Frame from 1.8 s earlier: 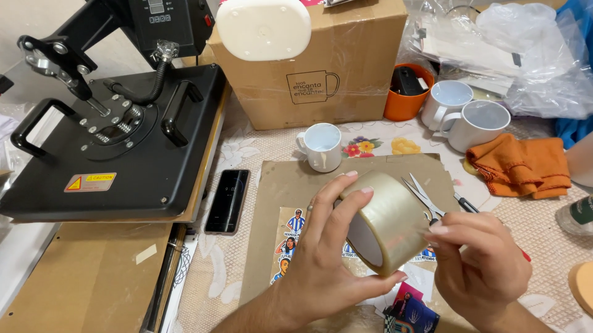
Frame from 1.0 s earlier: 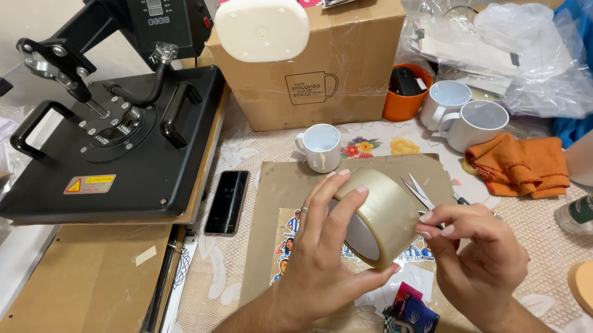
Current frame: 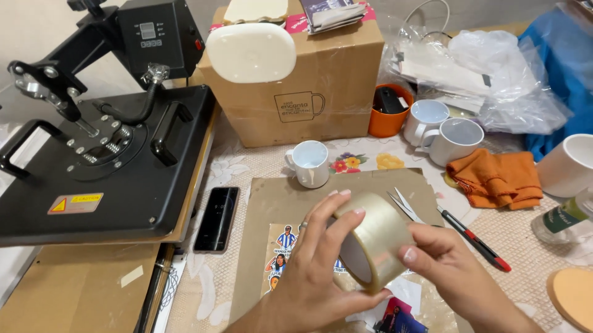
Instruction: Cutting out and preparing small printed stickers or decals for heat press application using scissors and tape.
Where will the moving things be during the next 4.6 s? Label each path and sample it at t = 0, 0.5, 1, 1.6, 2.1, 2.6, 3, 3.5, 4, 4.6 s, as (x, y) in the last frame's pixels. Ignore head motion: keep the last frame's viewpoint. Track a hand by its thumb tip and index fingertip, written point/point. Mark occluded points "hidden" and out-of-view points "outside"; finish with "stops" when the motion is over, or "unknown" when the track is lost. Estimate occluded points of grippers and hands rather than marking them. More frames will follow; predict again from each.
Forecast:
roll of clear packing tape: (372, 240) (367, 165) stops
pink rectangular sticker: (398, 306) (398, 306) (398, 306) (398, 306) (400, 315) (402, 324) (404, 330) (369, 285) (367, 285) hidden
round sticker with yellow lettering: hidden hidden hidden hidden hidden hidden hidden hidden (378, 304) (342, 279)
bunch of dark printed stickers: (402, 323) (402, 323) (402, 323) (390, 325) (394, 326) outside (417, 308) (406, 269) (408, 315) (408, 315)
left hand: (390, 292)/(360, 214) (258, 266)/(205, 214) outside/(374, 291) outside/(360, 299) outside/(374, 300) outside/(368, 314) outside/(377, 297) (369, 289)/(366, 275) (369, 290)/(372, 279) outside
right hand: (401, 252)/(382, 260) (358, 179)/(371, 178) outside/(417, 298) outside/(390, 287) outside/(378, 283) outside/(390, 296) outside/(413, 308) (406, 272)/(391, 262) (386, 302)/(384, 286) (349, 279)/(343, 265)

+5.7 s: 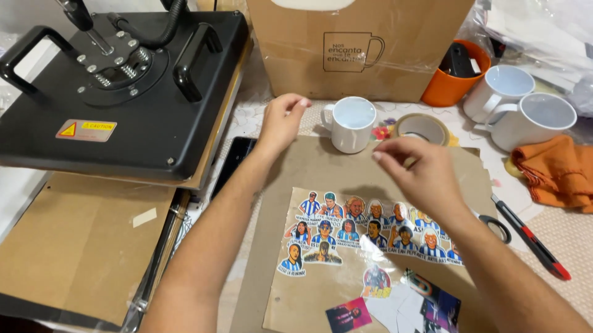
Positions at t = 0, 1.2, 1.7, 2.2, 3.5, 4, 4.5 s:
strip of clear tape: hidden hidden (326, 113) (325, 125) (417, 255) (422, 260) (418, 269)
left hand: (306, 100)/(312, 102) (310, 113)/(315, 97) (323, 113)/(325, 102) (326, 117)/(326, 108) (389, 250)/(398, 311) (402, 258)/(397, 277) (389, 262)/(398, 290)
right hand: (376, 156)/(375, 147) (336, 114)/(346, 117) (339, 121)/(339, 120) (336, 149)/(335, 150) (473, 247)/(442, 242) (488, 257)/(443, 250) (479, 265)/(436, 256)

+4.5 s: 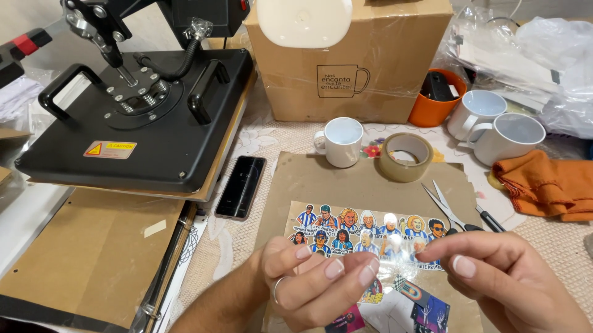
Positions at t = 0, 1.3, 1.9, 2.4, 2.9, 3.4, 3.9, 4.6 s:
strip of clear tape: (397, 262) (398, 270) (402, 268) (401, 263) (398, 256) (408, 263) (399, 268) (401, 246)
left hand: (366, 248)/(372, 269) (378, 280)/(379, 287) (387, 286)/(390, 281) (381, 256)/(378, 200) (386, 257)/(382, 245) (374, 245)/(390, 229) (391, 273)/(393, 257) (375, 237)/(385, 231)
right hand: (454, 262)/(419, 257) (443, 240)/(425, 230) (424, 265)/(418, 262) (410, 279)/(427, 261) (459, 278)/(421, 264) (452, 279)/(442, 268) (411, 272)/(417, 262) (423, 251)/(432, 230)

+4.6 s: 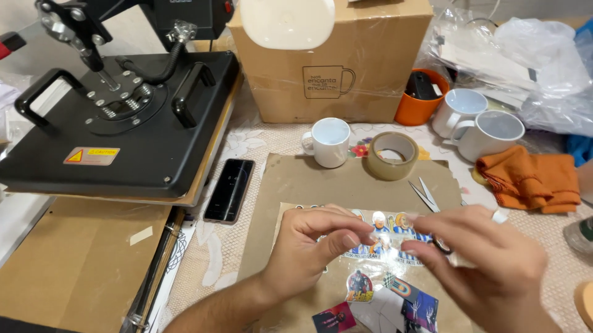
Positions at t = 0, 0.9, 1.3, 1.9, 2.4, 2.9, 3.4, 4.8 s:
black-handled scissors: (432, 203) (451, 223) (447, 309) (434, 284) (426, 263) (439, 246) (445, 249) (445, 249)
strip of clear tape: (385, 243) (435, 262) (431, 253) (419, 236) (407, 213) (378, 212) hidden hidden
dark olive portrait sticker: (305, 265) (305, 265) (305, 265) (305, 265) (305, 265) (305, 265) (305, 265) (389, 289)
left hand: (358, 236)/(369, 229) (423, 262)/(415, 250) (417, 252)/(408, 243) (409, 237)/(406, 230) (402, 224)/(390, 213) (369, 227)/(359, 209) (268, 229)/(255, 205) outside/(388, 316)
right hand: (406, 247)/(415, 227) (455, 240)/(459, 230) (407, 320)/(428, 287) (391, 279)/(400, 258) (408, 244)/(429, 243) (439, 261)/(450, 239) (332, 282)/(324, 260) (421, 314)/(420, 308)

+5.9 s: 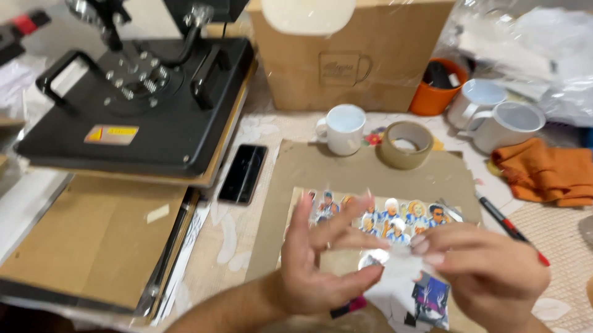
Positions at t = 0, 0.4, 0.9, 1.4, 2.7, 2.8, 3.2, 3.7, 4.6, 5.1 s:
black-handled scissors: (454, 213) (454, 213) (454, 213) (454, 213) (491, 236) (497, 270) (455, 293) (457, 288) (454, 255) (488, 253)
strip of clear tape: hidden hidden hidden hidden (406, 245) (420, 239) (441, 249) (445, 245) hidden hidden
dark olive portrait sticker: (400, 249) (331, 257) (322, 253) (325, 254) hidden hidden (323, 253) stops
left hand: (378, 269)/(304, 202) (304, 285)/(284, 241) (304, 283)/(295, 245) (323, 314)/(315, 253) (391, 248)/(396, 241) (404, 243)/(410, 234) (431, 247)/(439, 240) (430, 246)/(443, 237) (425, 234)/(425, 216) (345, 277)/(351, 235)
right hand: (441, 263)/(429, 262) (335, 246)/(331, 235) (325, 242)/(324, 234) (327, 246)/(324, 234) (490, 269)/(487, 235) (449, 301)/(463, 269) (414, 311)/(432, 290) (416, 295)/(432, 290) (451, 278)/(457, 262) (379, 318)/(387, 279)

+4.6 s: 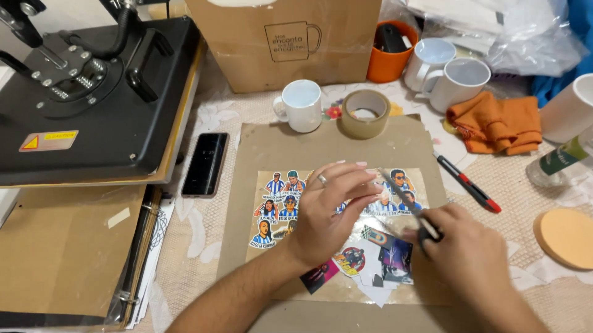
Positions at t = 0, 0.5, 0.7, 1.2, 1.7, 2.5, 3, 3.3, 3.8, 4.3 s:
black-handled scissors: (415, 213) (448, 206) stops
round sticker with yellow lettering: (351, 260) (350, 261) (351, 263) hidden hidden (326, 218) (317, 223) stops
left hand: (376, 196)/(371, 178) (310, 250)/(311, 208) (301, 253)/(296, 209) outside/(336, 260) (356, 271)/(364, 248) (288, 246)/(257, 201) (300, 277)/(283, 223) (309, 290)/(295, 225) (312, 292)/(303, 227) (316, 245)/(311, 197)
right hand: (414, 235)/(420, 219) (353, 283)/(357, 245) (359, 278)/(363, 252) (397, 287)/(382, 268) (394, 270)/(378, 262) (331, 213)/(328, 194) (318, 219)/(315, 198) (318, 220)/(314, 201) (334, 213)/(336, 187) (331, 225)/(327, 221)

